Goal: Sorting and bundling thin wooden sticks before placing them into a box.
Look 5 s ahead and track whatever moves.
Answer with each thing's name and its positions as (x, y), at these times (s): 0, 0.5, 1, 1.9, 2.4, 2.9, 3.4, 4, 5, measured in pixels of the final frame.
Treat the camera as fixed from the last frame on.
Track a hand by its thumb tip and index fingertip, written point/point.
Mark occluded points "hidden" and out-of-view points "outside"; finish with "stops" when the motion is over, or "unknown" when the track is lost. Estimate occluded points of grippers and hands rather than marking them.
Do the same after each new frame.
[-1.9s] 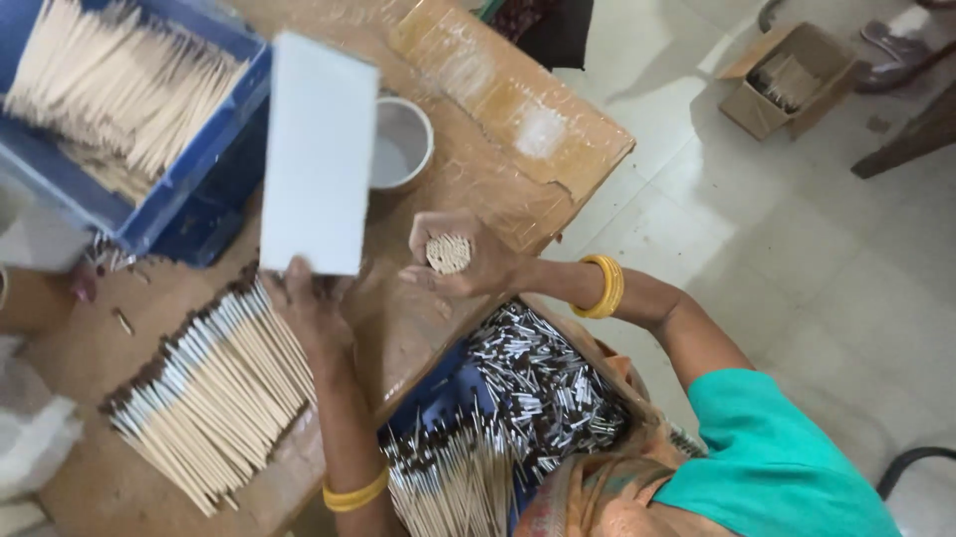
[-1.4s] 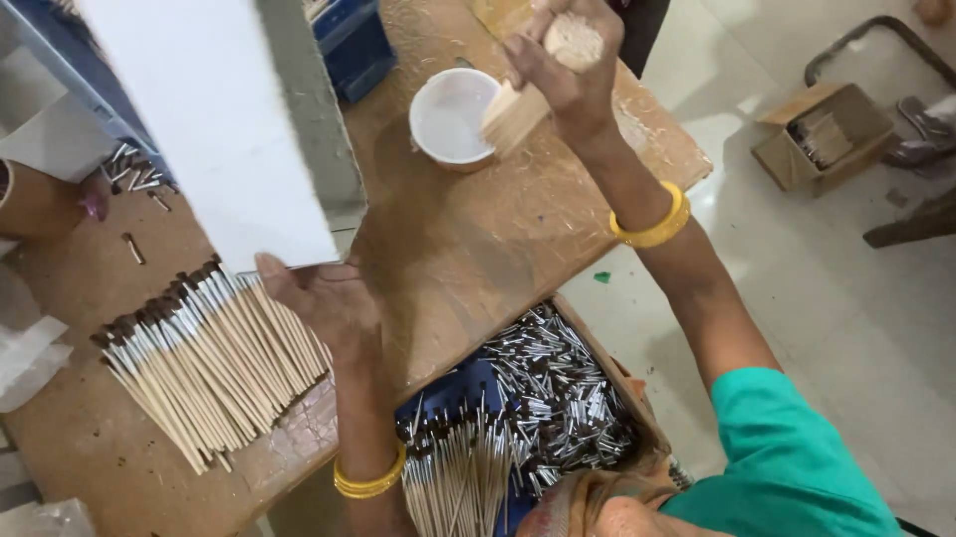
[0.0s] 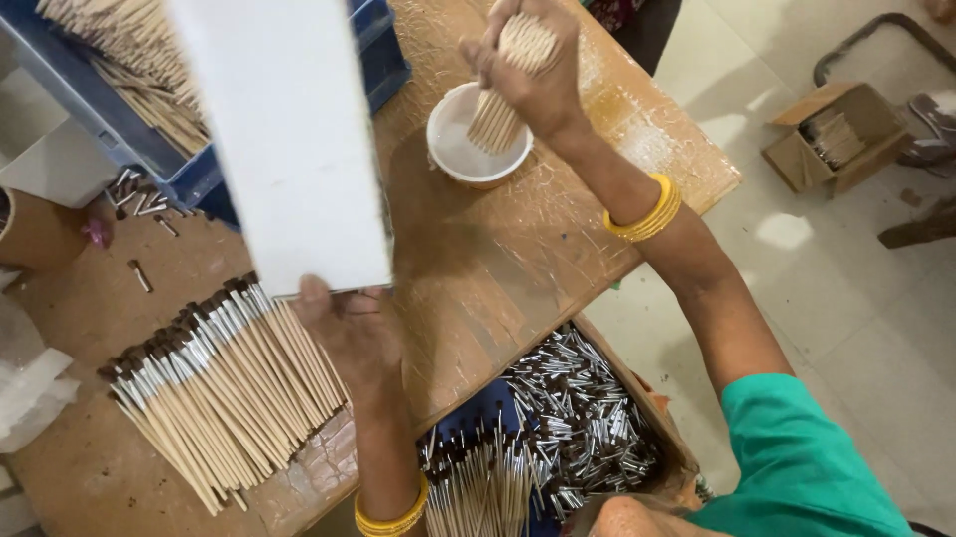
white rectangular box: (291, 134) (464, 126) (469, 146) hidden hidden hidden hidden hidden hidden
bundle of thin wooden sticks: (512, 82) (609, 63) (539, 252) (441, 515) (467, 523) (462, 507) (455, 513) outside (501, 528)
left hand: (315, 285)/(313, 255) (492, 242)/(394, 184) (491, 238)/(405, 189) (474, 513)/(473, 494) outside/(490, 515) (500, 516)/(491, 497) (495, 523)/(503, 526) (474, 534)/(455, 522) (509, 523)/(490, 505)
right hand: (474, 42)/(486, 40) (591, 10)/(602, 3) unknown

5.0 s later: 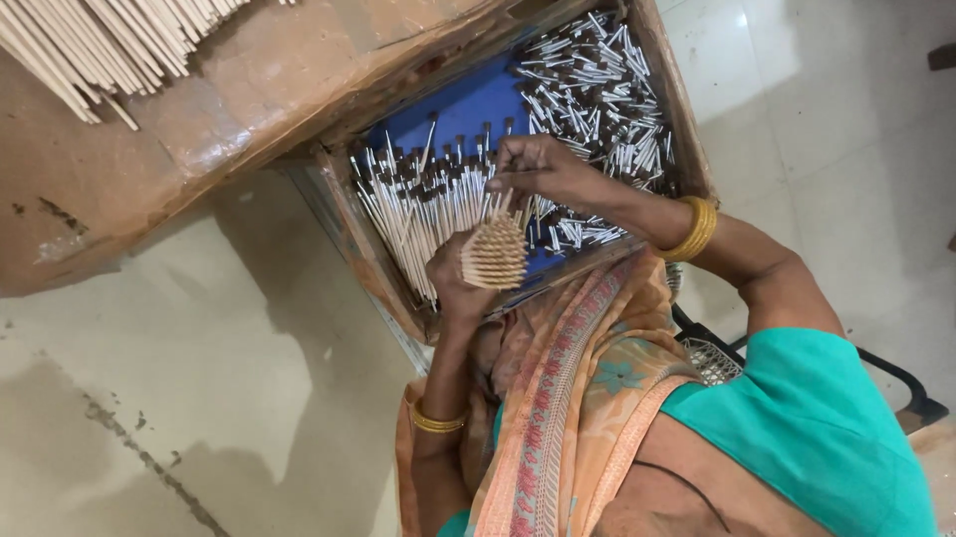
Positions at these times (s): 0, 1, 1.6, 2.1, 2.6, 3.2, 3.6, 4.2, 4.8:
bundle of thin wooden sticks: (493, 254) (427, 279) (417, 252) (443, 237) (474, 251) (428, 243) (440, 236) (448, 247) (427, 273)
thin wooden brush stick: hidden hidden hidden hidden hidden (471, 237) (487, 232) (500, 214) hidden
left hand: (503, 249)/(483, 232) (468, 279)/(444, 265) (463, 250)/(449, 238) (486, 241)/(484, 231) (492, 249)/(475, 239) (475, 240)/(470, 228) (486, 245)/(480, 231) (496, 247)/(483, 227) (462, 274)/(452, 269)
right hand: (497, 183)/(500, 185) (519, 67)/(520, 64) (515, 77)/(509, 75) (513, 144)/(502, 150) (491, 160)/(484, 162) (501, 120)/(496, 124) (508, 150)/(504, 154) (510, 177)/(512, 180) (505, 88)/(491, 56)

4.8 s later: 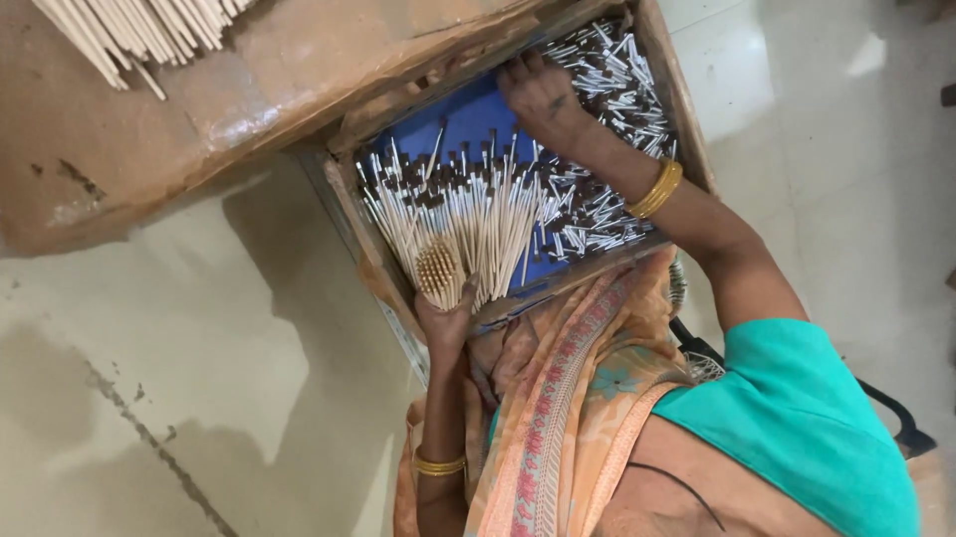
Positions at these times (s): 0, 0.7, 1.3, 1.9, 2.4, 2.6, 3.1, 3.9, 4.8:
bundle of thin wooden sticks: (439, 274) (447, 249) (464, 251) (441, 266) (449, 241) (455, 240) (506, 257) (448, 247) (438, 254)
thin wooden brush stick: hidden (521, 245) (524, 232) (579, 206) stops
left hand: (473, 277)/(463, 272) (492, 257)/(488, 244) (509, 259)/(494, 239) (477, 274)/(463, 267) (498, 245)/(490, 234) (498, 246)/(493, 234) (510, 256)/(496, 241) (495, 254)/(489, 244) (482, 260)/(439, 246)
right hand: (524, 101)/(514, 70) (527, 170)/(520, 169) (532, 185)/(532, 183) (554, 94)/(544, 95) (531, 138)/(526, 134) (532, 155)/(522, 151) (523, 169)/(524, 172) (519, 158)/(515, 163) (525, 128)/(519, 127)

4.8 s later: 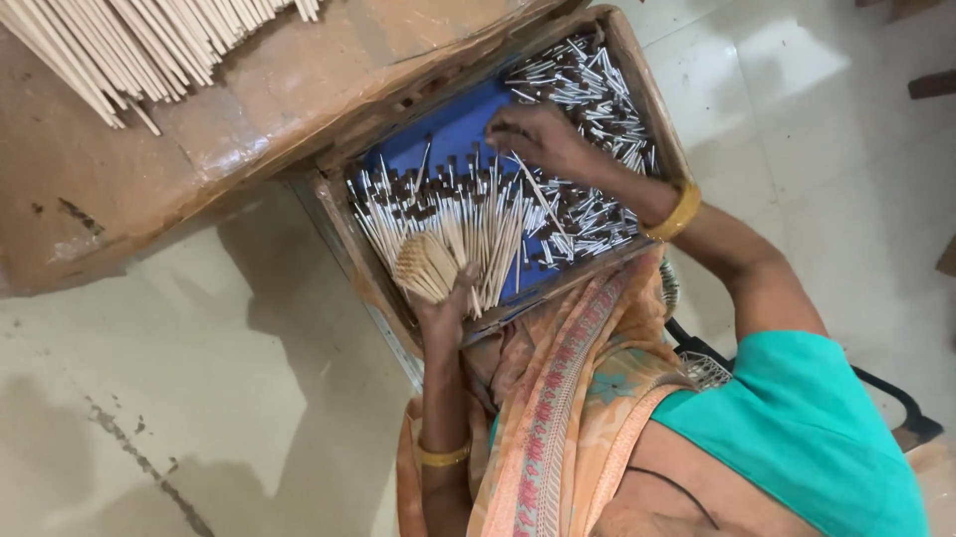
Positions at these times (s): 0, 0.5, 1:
bundle of thin wooden sticks: (427, 267) (444, 258) (441, 281)
left hand: (470, 270)/(428, 260) (492, 262)/(482, 252) (474, 287)/(461, 276)
right hand: (503, 140)/(497, 139) (506, 188)/(505, 192) (528, 135)/(514, 120)

